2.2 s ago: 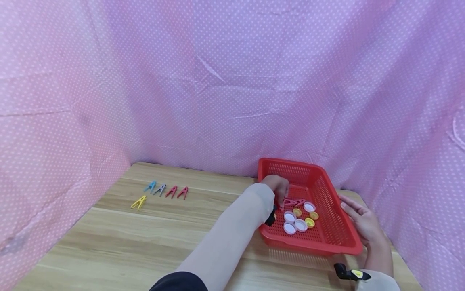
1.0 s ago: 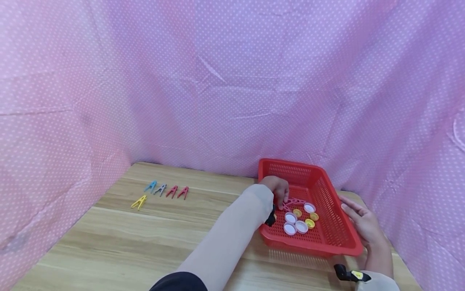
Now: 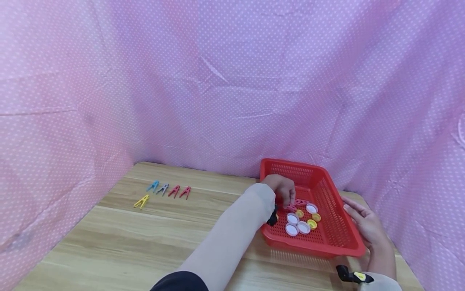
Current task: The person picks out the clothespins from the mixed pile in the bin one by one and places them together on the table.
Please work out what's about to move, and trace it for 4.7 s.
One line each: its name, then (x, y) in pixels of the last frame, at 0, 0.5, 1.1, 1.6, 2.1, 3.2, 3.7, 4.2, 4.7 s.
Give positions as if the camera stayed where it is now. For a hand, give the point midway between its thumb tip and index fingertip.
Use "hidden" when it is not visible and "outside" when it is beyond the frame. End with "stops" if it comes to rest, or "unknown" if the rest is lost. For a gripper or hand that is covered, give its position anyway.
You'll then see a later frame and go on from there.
red clothespin: (295, 201) (301, 199) (303, 185) (288, 176) (260, 174) (191, 189) (165, 193) (156, 199) (155, 203)
left hand: (289, 208) (299, 200) (300, 187) (284, 178) (257, 177) (187, 194) (161, 197) (151, 207) (151, 210)

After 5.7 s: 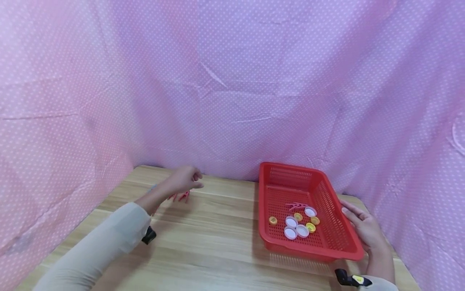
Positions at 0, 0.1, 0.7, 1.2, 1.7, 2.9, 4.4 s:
left hand: (199, 184) (208, 182) (262, 179) (289, 191) (295, 203) (294, 216) (292, 213)

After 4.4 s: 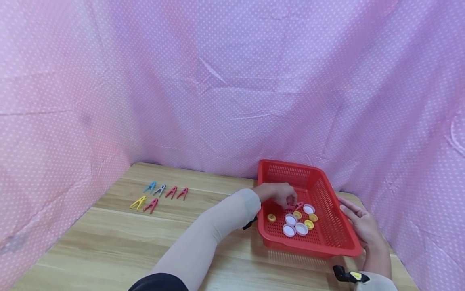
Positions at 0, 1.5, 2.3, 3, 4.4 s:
red clothespin: (292, 204) (271, 181) (236, 181) (195, 196) (166, 206)
left hand: (290, 210) (271, 184) (233, 186) (192, 199) (164, 212)

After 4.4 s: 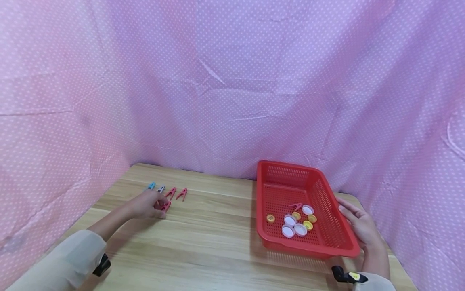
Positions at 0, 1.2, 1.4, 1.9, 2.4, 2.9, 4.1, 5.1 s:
red clothespin: (296, 207) (296, 207) (296, 207) (296, 207) (296, 207) (296, 207) (296, 205) (296, 187)
left hand: (164, 212) (211, 190) (230, 186) (267, 183) (284, 192) (295, 204) (297, 211) (297, 193)

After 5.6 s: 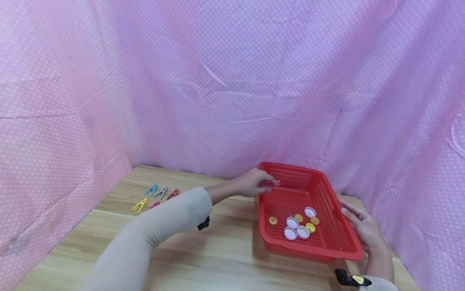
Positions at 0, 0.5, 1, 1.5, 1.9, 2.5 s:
red clothespin: (272, 184) (238, 190) (209, 199) (183, 206) (180, 208) (180, 211)
left hand: (273, 191) (237, 197) (206, 207) (181, 215) (181, 216) (182, 220)

